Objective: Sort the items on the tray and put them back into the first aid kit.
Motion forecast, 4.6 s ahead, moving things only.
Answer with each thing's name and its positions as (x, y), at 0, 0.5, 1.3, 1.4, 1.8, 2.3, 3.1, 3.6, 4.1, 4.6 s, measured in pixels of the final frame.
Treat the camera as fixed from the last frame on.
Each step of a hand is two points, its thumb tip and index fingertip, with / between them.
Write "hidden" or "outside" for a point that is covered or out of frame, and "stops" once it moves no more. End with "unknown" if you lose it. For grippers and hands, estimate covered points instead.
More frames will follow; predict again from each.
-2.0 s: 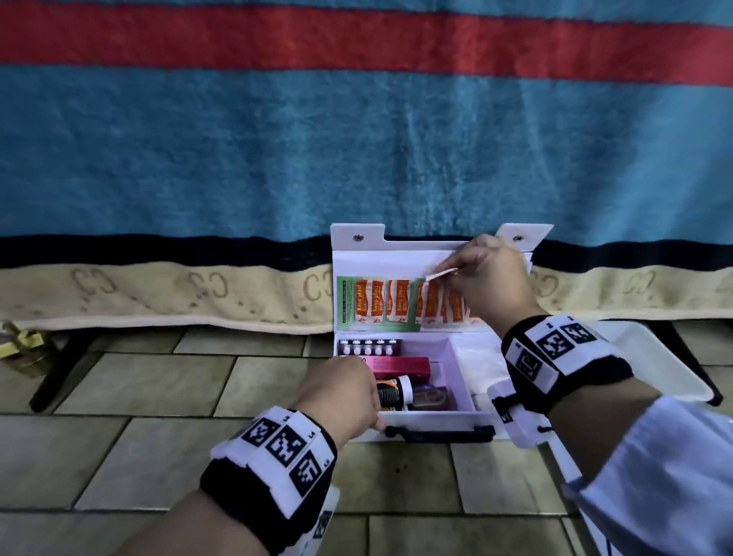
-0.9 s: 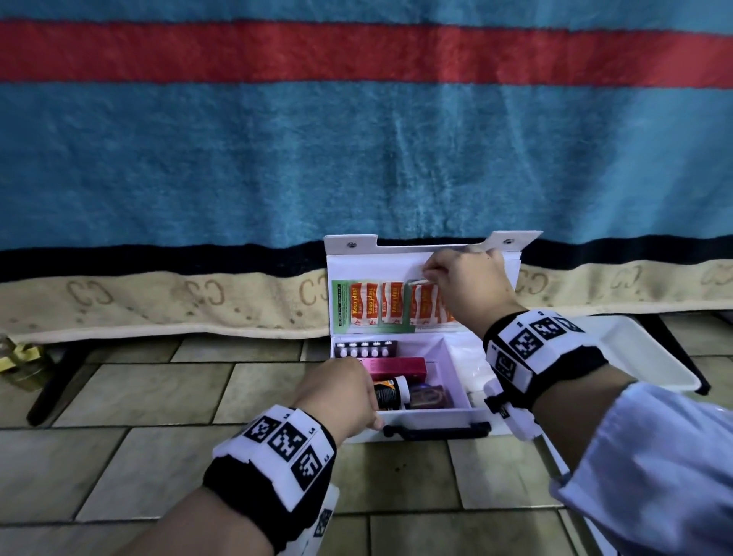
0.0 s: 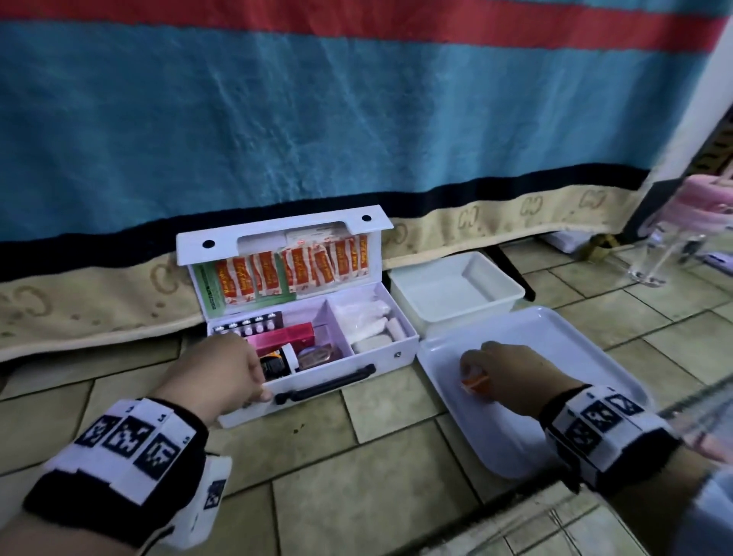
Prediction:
orange adhesive bandage: (475, 383) (444, 316) (317, 219) (308, 219) (306, 230) (283, 243) (291, 240) hidden hidden hidden
right hand: (465, 385)/(462, 372) (441, 315)/(464, 334) (330, 220)/(316, 215) (321, 221)/(310, 215) (335, 229)/(310, 233) (325, 237)/(302, 242) (308, 243)/(300, 233) (524, 376)/(515, 359) (487, 367)/(513, 370) (500, 367)/(500, 359)

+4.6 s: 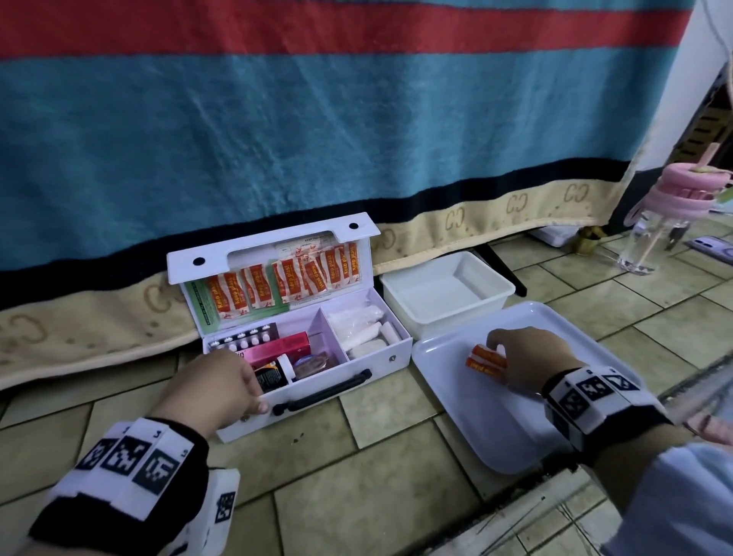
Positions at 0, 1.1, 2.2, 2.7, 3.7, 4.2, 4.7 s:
orange adhesive bandage pair: (488, 362) (334, 243) (316, 250) (324, 251) (324, 251) (324, 251) hidden
white alcohol pad packet: (529, 373) (529, 373) (529, 373) (529, 373) (514, 391) (408, 318) (317, 223)
left hand: (271, 409)/(260, 408) (265, 406)/(253, 402) (271, 405)/(257, 397) (272, 406)/(258, 404) (265, 415)/(263, 411) (292, 341)/(279, 304) (281, 295)/(277, 250)
right hand: (494, 364)/(494, 356) (332, 247)/(331, 249) (330, 241)/(317, 247) (367, 257)/(351, 249) (522, 394)/(520, 376) (413, 310)/(416, 313) (322, 222)/(326, 219)

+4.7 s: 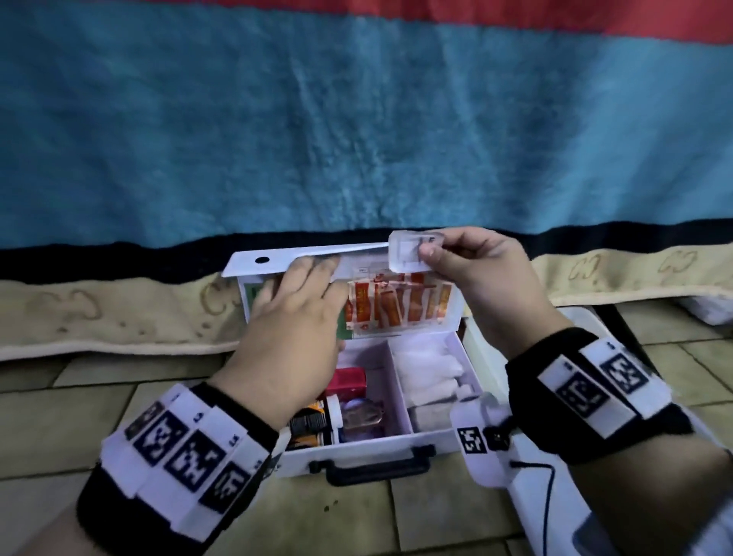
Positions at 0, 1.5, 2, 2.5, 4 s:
white alcohol pad packet: (412, 251) (373, 312) stops
white alcohol pad packet: hidden hidden (660, 523) (640, 526) (386, 295)
left hand: (348, 330)/(355, 273) (353, 330)/(349, 257) (450, 411)/(435, 364) (411, 411)/(393, 388) (358, 342)/(372, 283)
right hand: (419, 252)/(426, 251) (414, 271)/(378, 261) (654, 536)/(613, 473) (625, 497)/(635, 520) (411, 287)/(405, 291)

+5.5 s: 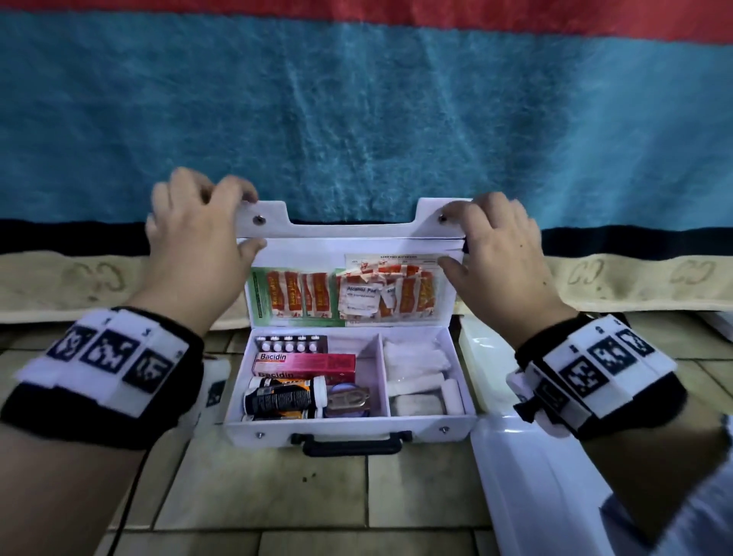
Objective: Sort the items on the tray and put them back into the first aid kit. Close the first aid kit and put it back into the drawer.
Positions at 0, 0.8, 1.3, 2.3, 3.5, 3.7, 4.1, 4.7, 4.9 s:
white first aid kit: (350, 338) (359, 391) (354, 388) (349, 387) (338, 381) stops
white plastic container: (493, 365) (493, 365) (493, 365) (493, 365) (559, 323) (556, 319) (564, 300) (561, 376) (555, 363)
clear plastic lid: hidden hidden hidden hidden (571, 353) (562, 351) (600, 349) (660, 346) (579, 360)
left hand: (260, 241)/(250, 199) (272, 471)/(280, 410) (253, 441)/(272, 373) (325, 464)/(332, 392) (502, 305)/(504, 303) (501, 302)/(504, 300) (485, 293)/(493, 289) (505, 414)/(501, 387) (509, 401)/(503, 346)
right hand: (450, 258)/(452, 214) (451, 472)/(436, 440) (446, 437)/(422, 408) outside (631, 399)/(605, 399) (610, 403)/(598, 405) (659, 368)/(668, 370) outside (654, 353)/(663, 358)

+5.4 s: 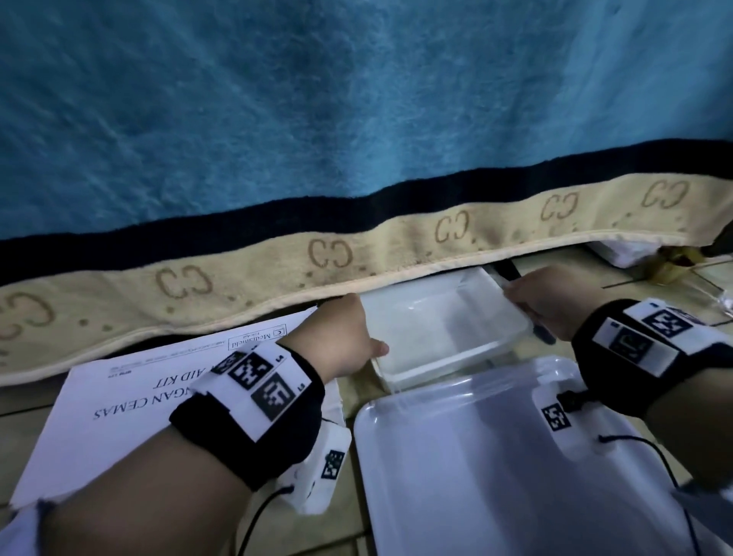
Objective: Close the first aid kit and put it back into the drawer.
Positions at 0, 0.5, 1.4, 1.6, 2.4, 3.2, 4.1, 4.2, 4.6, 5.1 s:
white first aid kit: (172, 413) (172, 413) (172, 413) (172, 413) (172, 413) (172, 413) (172, 413) (172, 413) (117, 497) hidden
white plastic container: (444, 327) (452, 334) (449, 335) (448, 337) (444, 358) stops
clear plastic lid: (447, 319) (453, 322) (449, 326) (447, 328) (443, 343) stops
left hand: (387, 341)/(358, 309) (367, 331)/(364, 337) (393, 395)/(362, 336) (393, 395)/(366, 330) outside outside/(249, 551) outside (46, 548)/(51, 553) outside unknown
right hand: (498, 296)/(504, 296) (494, 282)/(524, 309) (497, 324)/(479, 280) (496, 317)/(488, 279) outside outside outside (314, 464)/(311, 488) (245, 523)/(235, 441) unknown

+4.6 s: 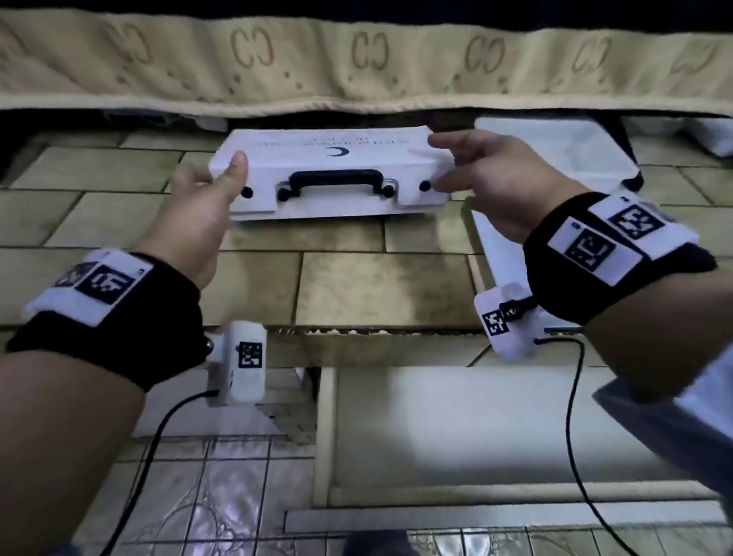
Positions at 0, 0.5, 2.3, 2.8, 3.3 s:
white first aid kit: (332, 172) (410, 395) (458, 401) stops
white plastic container: (567, 151) (567, 151) (567, 151) outside (695, 431)
clear plastic lid: (567, 143) (567, 143) (567, 143) outside (695, 415)
left hand: (248, 140)/(247, 171) (217, 438)/(235, 372) (528, 150)/(485, 141) (710, 150)/outside (610, 437)/(620, 429)
right hand: (430, 184)/(425, 140) (689, 513)/(643, 378) (611, 167)/(606, 155) unknown

